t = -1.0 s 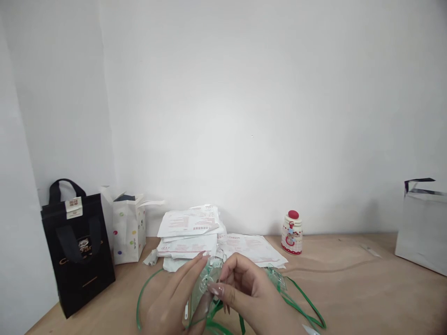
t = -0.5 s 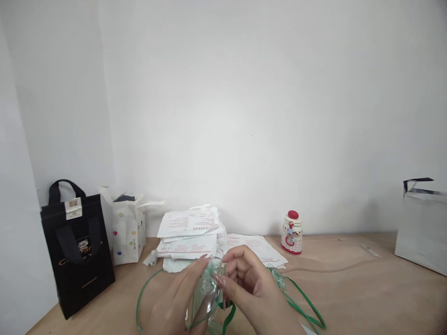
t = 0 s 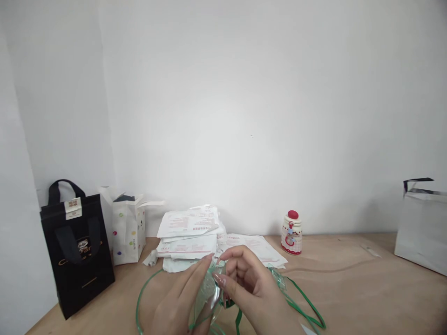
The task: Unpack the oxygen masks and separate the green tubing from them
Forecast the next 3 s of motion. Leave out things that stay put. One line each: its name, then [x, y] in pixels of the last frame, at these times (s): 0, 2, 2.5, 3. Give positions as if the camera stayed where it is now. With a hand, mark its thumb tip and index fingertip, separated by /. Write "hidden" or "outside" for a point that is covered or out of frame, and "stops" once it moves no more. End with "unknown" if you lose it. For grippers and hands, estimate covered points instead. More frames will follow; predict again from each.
clear green oxygen mask with elastic strap: [209, 296] [87, 249] [99, 248] [141, 252]
right hand: [219, 270]/[220, 261] [272, 260]/[258, 253] [336, 229]/[335, 224] [309, 235]/[299, 237]

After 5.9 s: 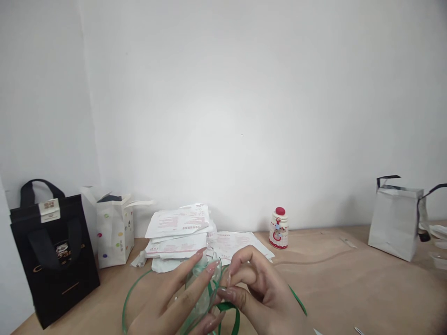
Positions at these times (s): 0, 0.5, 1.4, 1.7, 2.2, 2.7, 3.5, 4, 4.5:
clear green oxygen mask with elastic strap: [203, 290] [201, 299] [200, 291] [203, 290] [206, 294] [211, 294] [205, 306] [205, 296] [204, 295]
right hand: [221, 285]/[234, 275] [220, 288]/[214, 274] [214, 281]/[217, 284] [213, 271]/[217, 278] [220, 278]/[224, 288] [216, 282]/[222, 288] [202, 320]/[212, 324] [218, 264]/[220, 278] [236, 248]/[233, 260]

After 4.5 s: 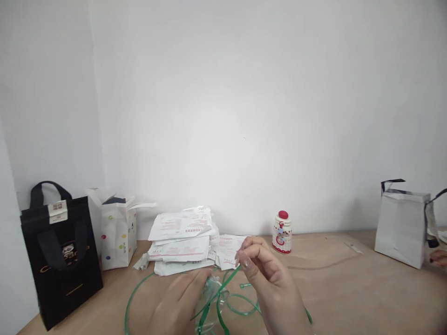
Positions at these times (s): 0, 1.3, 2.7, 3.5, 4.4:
clear green oxygen mask with elastic strap: [210, 298] [166, 278] [126, 280] [133, 319] [220, 318]
long green oxygen tubing: [236, 302] [236, 302] [236, 302] [215, 270] [190, 261]
left hand: [200, 295]/[210, 275] [152, 279]/[162, 243] [116, 281]/[125, 259] [133, 304]/[139, 290] [155, 240]/[151, 264]
right hand: [241, 251]/[239, 264] [231, 275]/[224, 278] outside [244, 245]/[241, 252] [225, 253]/[220, 247]

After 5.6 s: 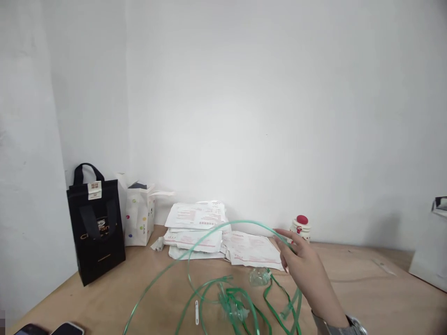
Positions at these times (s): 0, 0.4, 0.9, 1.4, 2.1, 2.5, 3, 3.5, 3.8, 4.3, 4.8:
long green oxygen tubing: [223, 228] [225, 232] [220, 233] [195, 253] [212, 231] [207, 248] [206, 244] [209, 222] [230, 254] [200, 286] [209, 289]
right hand: [275, 235]/[273, 231] [271, 239]/[267, 234] [262, 244]/[258, 237] [216, 270]/[203, 250] [252, 240]/[245, 239] [238, 253]/[226, 245] [228, 261]/[221, 250] [272, 233]/[266, 239] [346, 238]/[340, 230] [245, 272]/[235, 264] [240, 283]/[249, 289]

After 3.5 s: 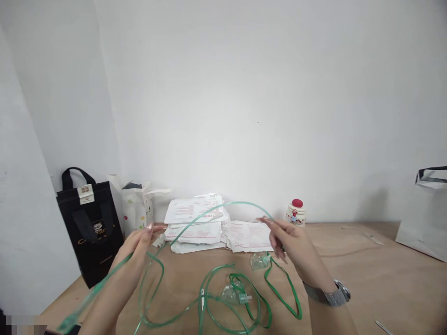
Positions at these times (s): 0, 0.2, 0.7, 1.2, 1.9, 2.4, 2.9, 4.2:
long green oxygen tubing: [206, 214] [229, 242] [202, 276] [212, 278] [230, 208] [242, 199] [277, 211] [207, 253]
left hand: [150, 225]/[159, 232] [146, 226]/[153, 234] [152, 232]/[155, 241] [183, 262]/[190, 248] [213, 224]/[213, 235] [215, 178]/[219, 189] [281, 288]/[277, 275] [187, 228]/[197, 237]
right hand: [268, 218]/[263, 224] [337, 216]/[332, 208] [245, 258]/[234, 252] [241, 269]/[250, 273] [315, 196]/[321, 202] [244, 260]/[236, 235] [294, 159]/[300, 192] [228, 281]/[219, 261]

